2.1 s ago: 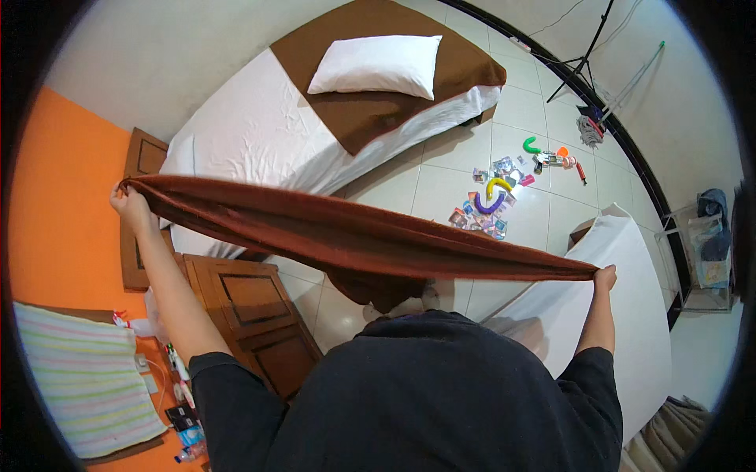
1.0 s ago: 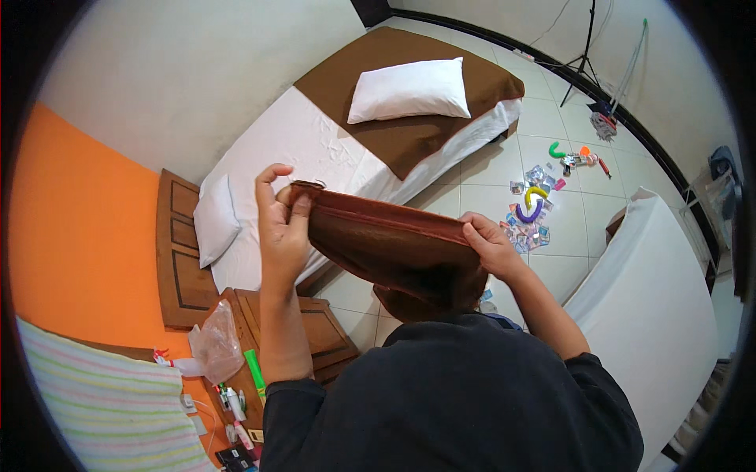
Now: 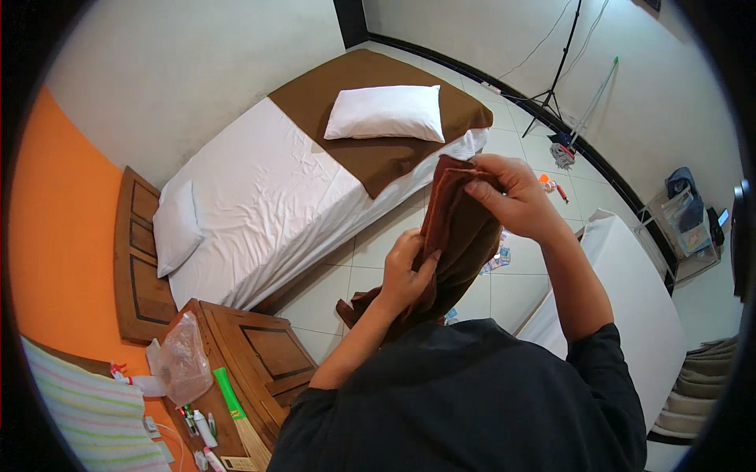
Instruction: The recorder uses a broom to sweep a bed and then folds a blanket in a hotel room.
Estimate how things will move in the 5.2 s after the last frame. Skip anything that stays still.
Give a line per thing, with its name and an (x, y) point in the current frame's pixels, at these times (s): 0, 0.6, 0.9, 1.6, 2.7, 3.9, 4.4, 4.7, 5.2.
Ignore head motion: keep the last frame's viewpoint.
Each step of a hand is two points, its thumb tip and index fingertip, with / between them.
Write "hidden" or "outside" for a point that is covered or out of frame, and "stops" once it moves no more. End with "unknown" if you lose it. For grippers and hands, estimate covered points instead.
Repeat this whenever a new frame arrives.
brown blanket with reddish trim: (455, 236) (482, 230) (469, 251) (474, 210) (438, 228) (485, 236) stops
left hand: (435, 251)/(429, 237) (409, 251)/(410, 249) (423, 224)/(417, 203) (437, 235)/(424, 223) (303, 207)/(308, 205) (462, 210)/(450, 191) (470, 229)/(462, 221) (470, 227)/(465, 219) (474, 228)/(469, 215)
right hand: (468, 187)/(466, 180) (576, 119)/(566, 110) (541, 163)/(531, 130) (501, 106)/(496, 102) (577, 117)/(580, 128) (480, 170)/(477, 168) (500, 158)/(506, 154) (497, 163)/(499, 157) (497, 166)/(498, 164)

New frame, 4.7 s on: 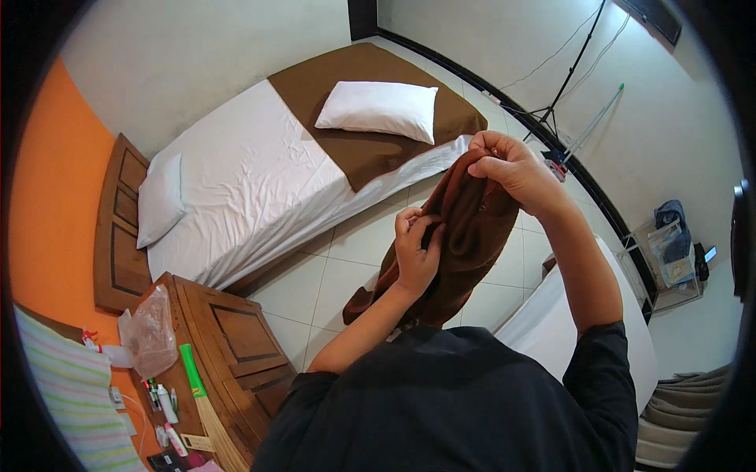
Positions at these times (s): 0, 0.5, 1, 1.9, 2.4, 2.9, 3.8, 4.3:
brown blanket with reddish trim: (461, 238) (462, 240) (465, 235) (406, 225) (464, 207) (455, 206) (499, 209) (512, 225)
left hand: (442, 228)/(438, 220) (448, 230)/(444, 217) (425, 257)/(418, 249) (254, 165)/(261, 173) (408, 284)/(414, 276) (397, 214)/(394, 207) (455, 243)/(451, 233) (427, 266)/(425, 257)
right hand: (474, 166)/(477, 160) (474, 168)/(475, 167) (513, 148)/(515, 145) (542, 206)/(544, 200) (531, 129)/(528, 121) (504, 123)/(507, 123) (529, 128)/(527, 129) (591, 138)/(588, 137)

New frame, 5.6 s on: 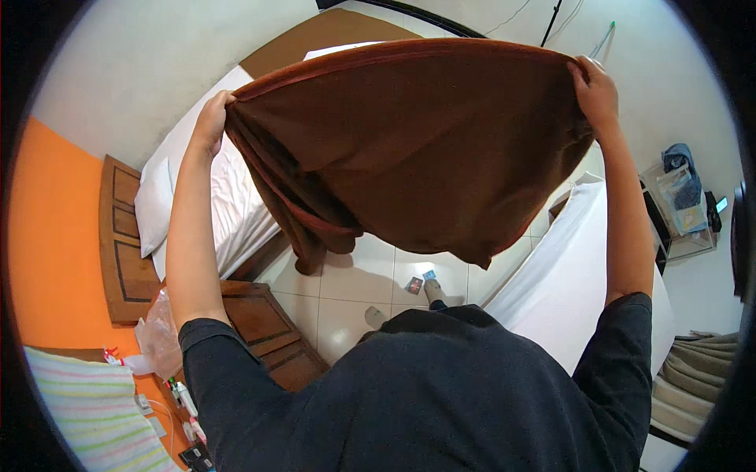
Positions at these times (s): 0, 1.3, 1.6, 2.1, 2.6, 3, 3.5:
brown blanket with reddish trim: (413, 147) (428, 182) (404, 216) (402, 240) (382, 193) (417, 186) (445, 185)
left hand: (230, 94)/(245, 93) (278, 139)/(278, 134) (366, 174)/(354, 144) (397, 230)/(382, 208) (283, 163)/(282, 159) (385, 224)/(385, 213) (422, 206)/(412, 197)
right hand: (568, 70)/(570, 66) (599, 137)/(595, 141) (437, 179)/(431, 140) (423, 172)/(417, 162) (513, 73)/(510, 70) (500, 50)/(495, 45) (491, 77)/(485, 67)

